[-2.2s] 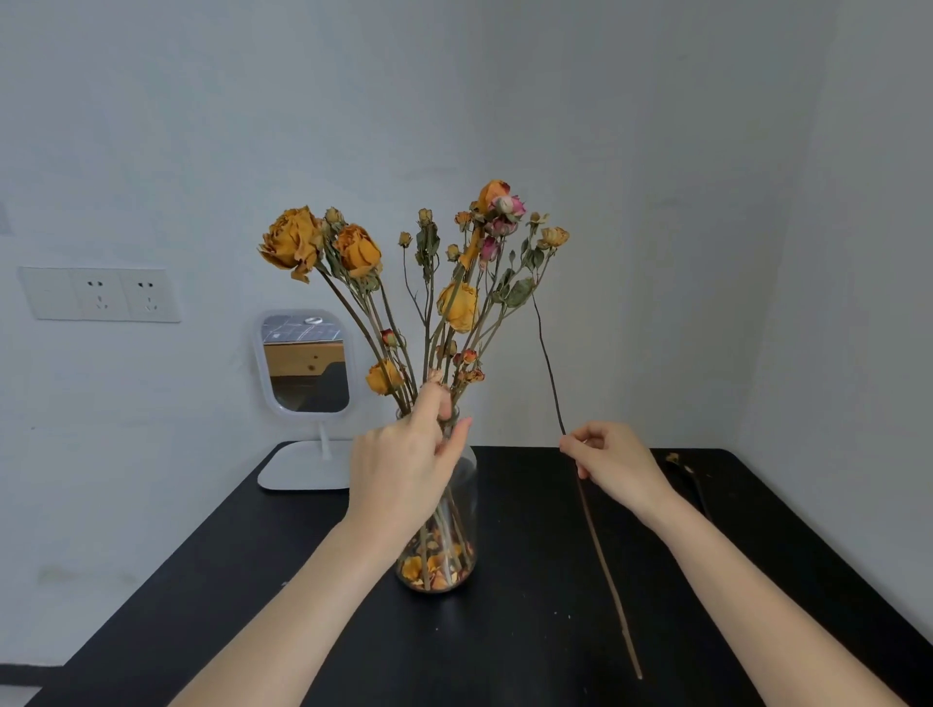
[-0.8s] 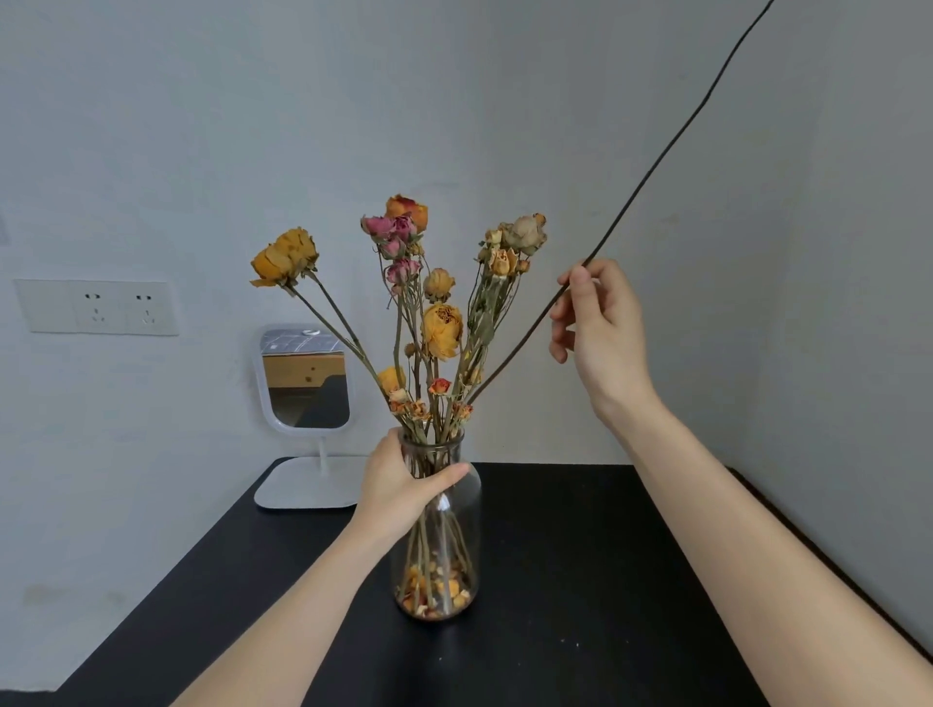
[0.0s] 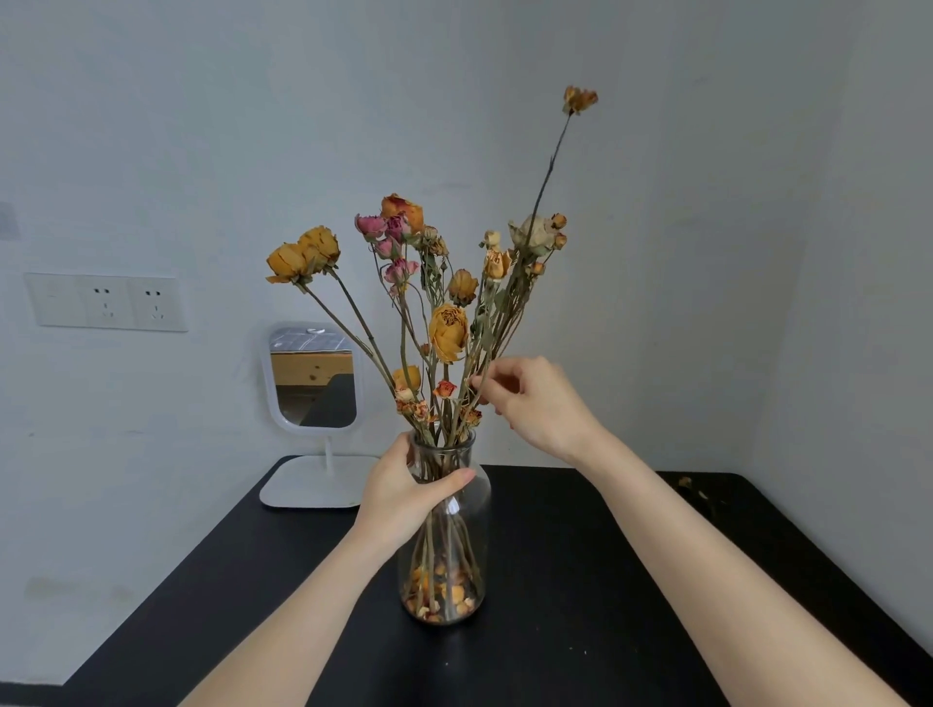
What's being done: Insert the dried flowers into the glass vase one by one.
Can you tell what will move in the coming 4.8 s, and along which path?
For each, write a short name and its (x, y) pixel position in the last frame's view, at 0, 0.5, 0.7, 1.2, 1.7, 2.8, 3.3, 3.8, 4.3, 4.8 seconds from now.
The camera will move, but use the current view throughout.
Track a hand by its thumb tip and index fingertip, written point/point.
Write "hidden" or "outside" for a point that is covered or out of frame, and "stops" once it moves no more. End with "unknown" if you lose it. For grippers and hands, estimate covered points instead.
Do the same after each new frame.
dried flower stem with small orange bloom: (506, 313) (491, 366) (477, 383) (463, 379) (462, 383) hidden hidden hidden hidden hidden
crooked dried flower stem with small bud: (710, 510) (710, 510) (710, 510) (710, 510) (710, 510) (710, 510) (807, 638) (672, 477) (648, 364) (670, 282)
left hand: (475, 469)/(441, 431) (473, 468)/(441, 430) (471, 470)/(440, 431) (478, 467)/(433, 429) (472, 467)/(441, 434) (468, 470)/(442, 445) (467, 471)/(441, 440) (461, 481)/(427, 430) (468, 464)/(417, 415) (465, 467)/(413, 415)
right hand: (474, 372)/(473, 396) (484, 345)/(485, 367) (465, 369)/(475, 392) (450, 356)/(455, 371) (456, 358)/(462, 370) (743, 570)/(778, 584) (729, 596)/(757, 603) (629, 448)/(623, 453) (619, 384)/(606, 385) (621, 323)/(603, 327)

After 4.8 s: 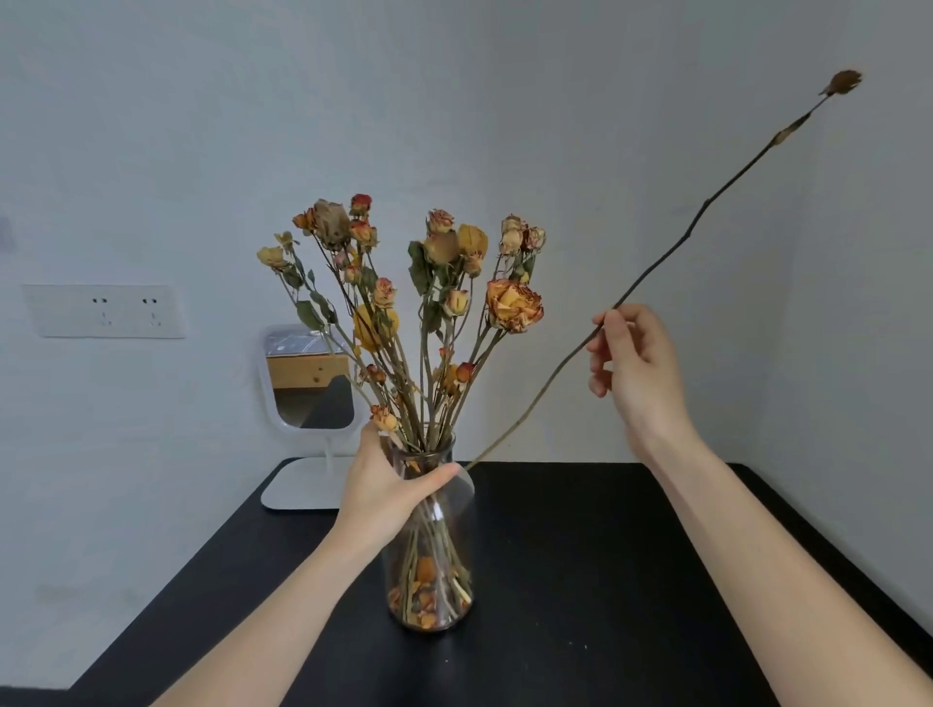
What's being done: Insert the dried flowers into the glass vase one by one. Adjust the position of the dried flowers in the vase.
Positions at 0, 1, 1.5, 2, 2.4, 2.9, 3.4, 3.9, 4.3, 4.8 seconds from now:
crooked dried flower stem with small bud: (652, 270) (567, 207) (457, 200) (519, 183) (441, 307) (403, 345) (397, 364) (396, 373) (400, 372) hidden
clear glass vase: (429, 542) (420, 541) (413, 543) (411, 542) (407, 538) stops
bunch of dried roses: (413, 328) (409, 333) (397, 335) (393, 335) (390, 331) (387, 330) (389, 333) (393, 332) (396, 329) (394, 304)
left hand: (459, 464)/(407, 413) (445, 466)/(414, 427) (445, 471)/(389, 418) (438, 467)/(402, 425) (432, 467)/(401, 423) (436, 461)/(396, 418) (432, 465)/(397, 423) (431, 460)/(399, 416) (400, 430)/(395, 415) (396, 403)/(397, 394)
right hand: (611, 313)/(592, 318) (511, 297)/(495, 309) (445, 295)/(440, 313) (476, 261)/(476, 282) (411, 349)/(422, 366) (402, 301)/(412, 295) (387, 324)/(393, 343) (378, 329)/(391, 310) (463, 422)/(473, 408) (401, 405)/(403, 404)

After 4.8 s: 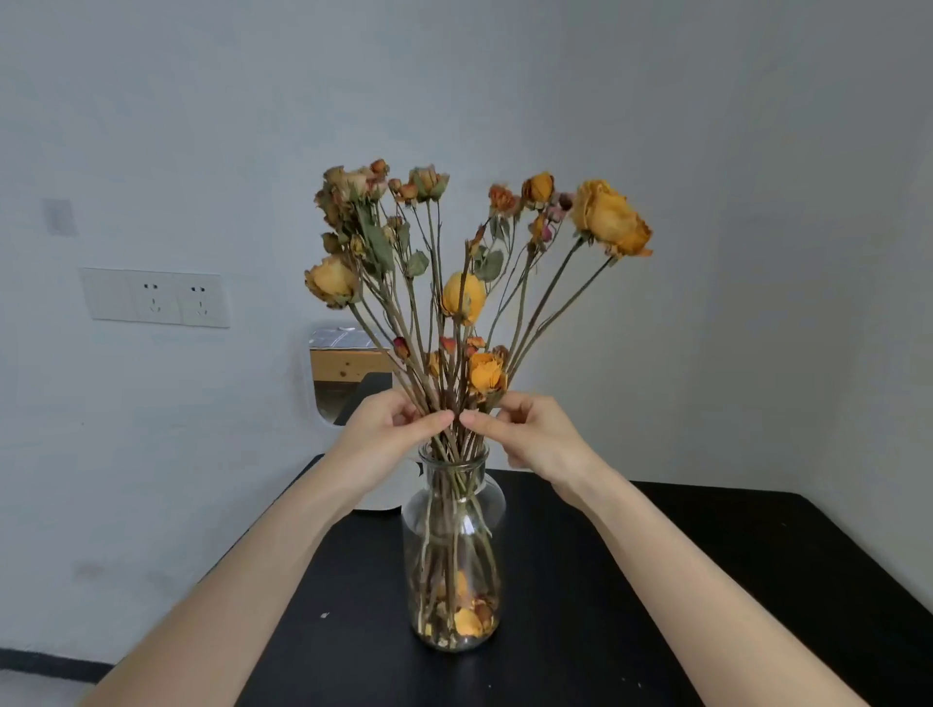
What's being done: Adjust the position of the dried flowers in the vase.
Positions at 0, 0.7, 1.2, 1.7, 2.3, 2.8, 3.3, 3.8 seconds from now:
clear glass vase: (453, 551) (453, 551) (453, 551) (453, 551) (452, 549) (452, 548) (462, 526) (535, 443)
bunch of dried roses: (455, 306) (453, 316) (453, 330) (454, 307) (461, 325) (462, 325) (472, 307) (559, 271)
left hand: (452, 411)/(453, 401) (451, 425)/(448, 410) (460, 452)/(445, 416) (450, 415)/(446, 400) (466, 505)/(443, 458) (476, 571)/(435, 483) (489, 576)/(454, 498) (555, 478)/(514, 425)
right hand: (458, 413)/(460, 412) (456, 432)/(458, 426) (456, 450)/(458, 442) (459, 425)/(455, 414) (468, 466)/(475, 437) (456, 482)/(458, 458) (456, 472)/(456, 440) (531, 399)/(531, 377)

